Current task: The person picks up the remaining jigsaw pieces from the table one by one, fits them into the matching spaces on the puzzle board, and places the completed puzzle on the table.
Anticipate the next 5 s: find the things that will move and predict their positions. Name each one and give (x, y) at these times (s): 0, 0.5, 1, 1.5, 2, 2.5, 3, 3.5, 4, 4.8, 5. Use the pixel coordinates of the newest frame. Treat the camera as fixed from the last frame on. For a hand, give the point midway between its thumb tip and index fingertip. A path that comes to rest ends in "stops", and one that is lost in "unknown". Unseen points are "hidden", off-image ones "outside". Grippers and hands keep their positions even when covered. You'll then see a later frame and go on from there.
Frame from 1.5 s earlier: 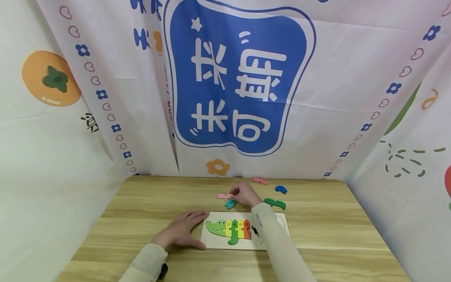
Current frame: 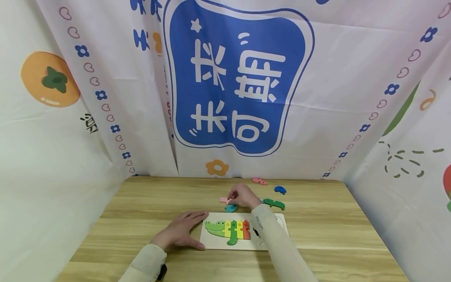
light pink puzzle piece: (225, 200) (234, 192) (242, 188) (248, 189) (248, 189) (249, 189) (246, 189) (249, 188) (252, 186) stops
right hand: (222, 200) (229, 193) (237, 187) (241, 185) (240, 185) (242, 190) (243, 187) (243, 186) (242, 185) (246, 183) (246, 183)

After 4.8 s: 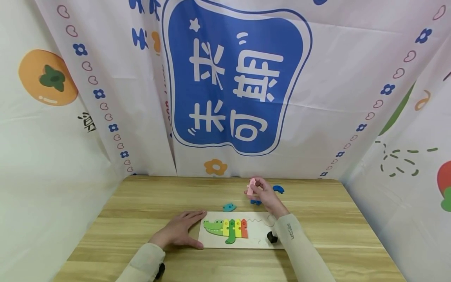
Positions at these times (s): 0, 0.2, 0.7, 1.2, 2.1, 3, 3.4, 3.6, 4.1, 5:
light pink puzzle piece: (251, 186) (251, 186) (249, 189) (250, 191) (251, 222) (250, 227) stops
right hand: (244, 182) (244, 183) (243, 184) (243, 187) (244, 218) (242, 223) (242, 224) (242, 225) (242, 225) (249, 211)

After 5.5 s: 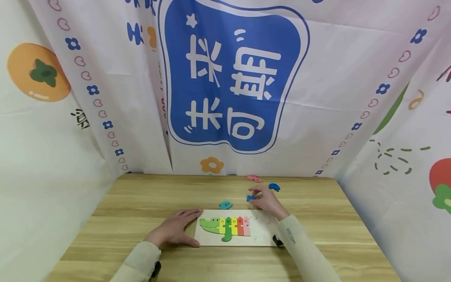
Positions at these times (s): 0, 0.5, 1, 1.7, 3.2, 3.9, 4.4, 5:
blue tabbed puzzle piece: (251, 198) (251, 199) (252, 191) (252, 187) (248, 203) stops
right hand: (243, 196) (242, 199) (244, 191) (244, 187) (243, 184) (246, 188) (245, 187) (246, 184)

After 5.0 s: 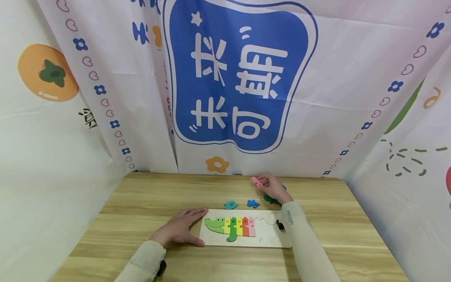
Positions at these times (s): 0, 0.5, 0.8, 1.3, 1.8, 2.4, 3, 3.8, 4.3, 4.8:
darker pink puzzle piece: (257, 183) (256, 183) (256, 182) (254, 185) (254, 189) (259, 213) (258, 226) stops
right hand: (251, 183) (250, 176) (249, 175) (246, 181) (246, 185) (250, 207) (251, 219) (249, 222) stops

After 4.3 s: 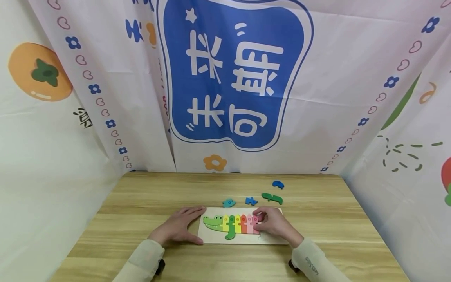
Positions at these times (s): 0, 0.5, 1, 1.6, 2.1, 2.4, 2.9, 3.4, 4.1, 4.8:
dark green leg puzzle piece: (272, 198) (272, 198) (269, 197) (271, 199) (271, 193) (271, 190) (268, 188) (263, 192) (263, 202) (262, 227)
right hand: (246, 221) (247, 221) (262, 201) (268, 200) (267, 196) (266, 193) (262, 184) (257, 187) (257, 197) (255, 219)

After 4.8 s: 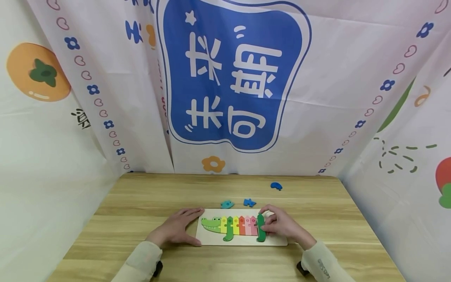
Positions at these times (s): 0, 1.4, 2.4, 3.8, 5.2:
blue tabbed puzzle piece: (249, 203) (249, 203) (249, 203) (247, 202) (262, 189)
right hand: (254, 220) (252, 223) (255, 214) (240, 199) (252, 191)

